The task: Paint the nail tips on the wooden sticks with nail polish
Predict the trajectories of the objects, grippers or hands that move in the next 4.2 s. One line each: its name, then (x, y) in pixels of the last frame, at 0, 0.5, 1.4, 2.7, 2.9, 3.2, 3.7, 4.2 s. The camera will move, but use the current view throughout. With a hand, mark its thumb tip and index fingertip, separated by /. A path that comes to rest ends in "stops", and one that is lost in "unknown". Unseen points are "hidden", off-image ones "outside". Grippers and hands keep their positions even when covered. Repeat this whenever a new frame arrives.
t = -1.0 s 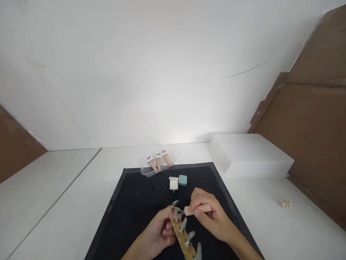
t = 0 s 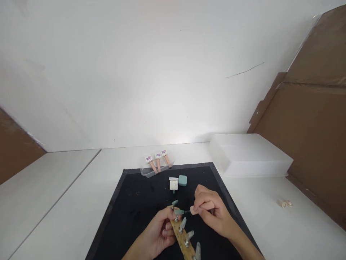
wooden holder with nail tips: (184, 238) (183, 238) (182, 240) (183, 247) stops
pink nail polish brush cap: (199, 209) (199, 208) (200, 211) (197, 219) (197, 217) (196, 218) (200, 216) (200, 222)
left hand: (176, 217)/(176, 218) (175, 216)/(172, 218) (176, 220)/(176, 218) (180, 231)/(182, 224) (180, 231)/(182, 224) (180, 231)/(181, 224) (180, 232)/(183, 226) (179, 237)/(183, 232)
right hand: (195, 208)/(194, 218) (194, 206)/(193, 218) (195, 207)/(194, 219) (195, 209)/(194, 224) (195, 210)/(193, 223) (196, 213)/(192, 224) (197, 205)/(195, 224) (195, 207)/(195, 231)

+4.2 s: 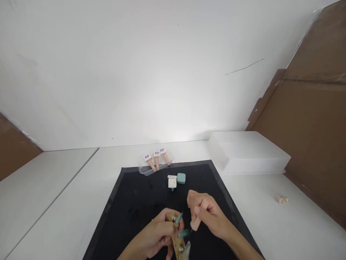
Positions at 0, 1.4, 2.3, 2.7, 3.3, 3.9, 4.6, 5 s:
wooden holder with nail tips: (181, 248) (182, 245) (186, 210) (184, 212) (180, 214) stops
pink nail polish brush cap: (197, 220) (202, 206) (213, 186) (211, 187) (207, 189) (191, 196) (186, 209) (187, 208)
white square nail polish bottle: (172, 183) (172, 183) (172, 183) (172, 183) (172, 187) (155, 176) (161, 182) (165, 184)
left hand: (176, 235)/(180, 230) (178, 235)/(178, 230) (181, 215)/(175, 208) (164, 214)/(168, 205) (168, 190)/(175, 180) (151, 181)/(153, 171) (157, 186)/(160, 177) (163, 190)/(163, 179)
right hand: (193, 205)/(193, 229) (199, 188)/(201, 212) (213, 171)/(213, 182) (209, 172)/(209, 185) (204, 175)/(205, 188) (190, 197)/(184, 192) (187, 211)/(178, 200) (187, 210)/(176, 198)

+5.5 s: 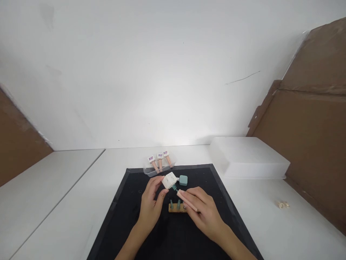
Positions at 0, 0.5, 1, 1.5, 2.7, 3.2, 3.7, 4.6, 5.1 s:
pink nail polish brush cap: (187, 201) (187, 200) (186, 202) (186, 202) (188, 190) (190, 194) (190, 196) (185, 202) (187, 203)
white square nail polish bottle: (170, 181) (173, 191) (175, 193) (173, 191) (159, 177) (164, 179) (166, 181) (173, 190) (172, 190)
left hand: (164, 188)/(165, 178) (166, 199)/(172, 193) (169, 203)/(171, 194) (168, 202)/(169, 191) (157, 180)/(154, 175) (161, 181)/(160, 175) (165, 185)/(163, 179) (167, 200)/(169, 187) (166, 199)/(168, 187)
right hand: (188, 203)/(177, 191) (184, 201)/(181, 198) (187, 204)/(183, 202) (184, 195)/(180, 205) (189, 188)/(191, 195) (192, 186)/(190, 199) (188, 197)/(190, 198) (186, 201)/(184, 209) (183, 207)/(189, 209)

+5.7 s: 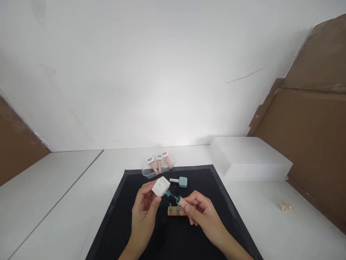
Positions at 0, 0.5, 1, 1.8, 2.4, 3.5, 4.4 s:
white square nail polish bottle: (161, 187) (160, 187) (162, 188) (170, 197) (169, 196) (166, 195) (166, 199)
left hand: (158, 194)/(156, 184) (157, 194)/(154, 186) (159, 194)/(156, 187) (168, 207)/(166, 200) (167, 206)/(164, 202) (164, 204)/(163, 199) (165, 209)/(161, 205)
right hand: (185, 204)/(186, 208) (185, 202)/(183, 210) (186, 200)/(182, 211) (182, 208)/(186, 207) (188, 203)/(184, 199) (185, 206)/(183, 213) (181, 205)/(186, 211)

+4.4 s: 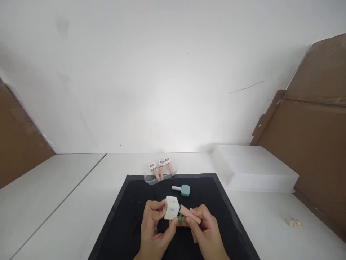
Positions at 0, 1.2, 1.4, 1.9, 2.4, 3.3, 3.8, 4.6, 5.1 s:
wooden holder with nail tips: (183, 223) (183, 223) (183, 223) (183, 223) (183, 223) (183, 223) (183, 223) (196, 224) (197, 222)
pink nail polish brush cap: (189, 214) (196, 204) (199, 206) (194, 214) (194, 214) (207, 194) (208, 193) (211, 185) (210, 186)
white square nail polish bottle: (172, 207) (164, 193) (168, 193) (175, 191) stops
left hand: (170, 218)/(168, 214) (163, 200)/(160, 193) (167, 201)/(166, 190) (173, 197)/(175, 187) (175, 197)/(177, 187) (175, 199)/(179, 193) (174, 198)/(179, 187) (180, 231)/(178, 220) (195, 222)/(188, 213)
right hand: (188, 215)/(192, 221) (201, 200)/(200, 214) (205, 199)/(201, 215) (199, 209)/(196, 219) (199, 208)/(196, 219) (211, 189)/(212, 205) (211, 190)/(212, 203) (216, 183)/(217, 195) (214, 184)/(215, 194)

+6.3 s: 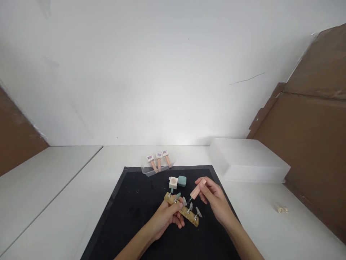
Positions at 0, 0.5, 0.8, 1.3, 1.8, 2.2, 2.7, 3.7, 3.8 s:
wooden holder with nail tips: (182, 209) (183, 215) (184, 217) (184, 216) (182, 214) (183, 212) (183, 213) (182, 210) (182, 210)
pink nail polish brush cap: (197, 190) (195, 196) (195, 194) (194, 198) (200, 194) (197, 198) (195, 196) (196, 192) (196, 193)
left hand: (184, 202)/(182, 203) (182, 209)/(183, 206) (183, 211)/(182, 207) (184, 213)/(184, 208) (183, 210)/(182, 207) (189, 209)/(183, 206) (189, 211)/(183, 207) (188, 208)/(182, 205) (189, 211)/(181, 205)
right hand: (200, 182)/(196, 185) (197, 185)/(193, 193) (197, 186)/(193, 192) (195, 189)/(193, 196) (200, 184)/(199, 191) (191, 189)/(200, 198) (190, 189)/(198, 200) (194, 183)/(198, 190) (194, 184)/(198, 191)

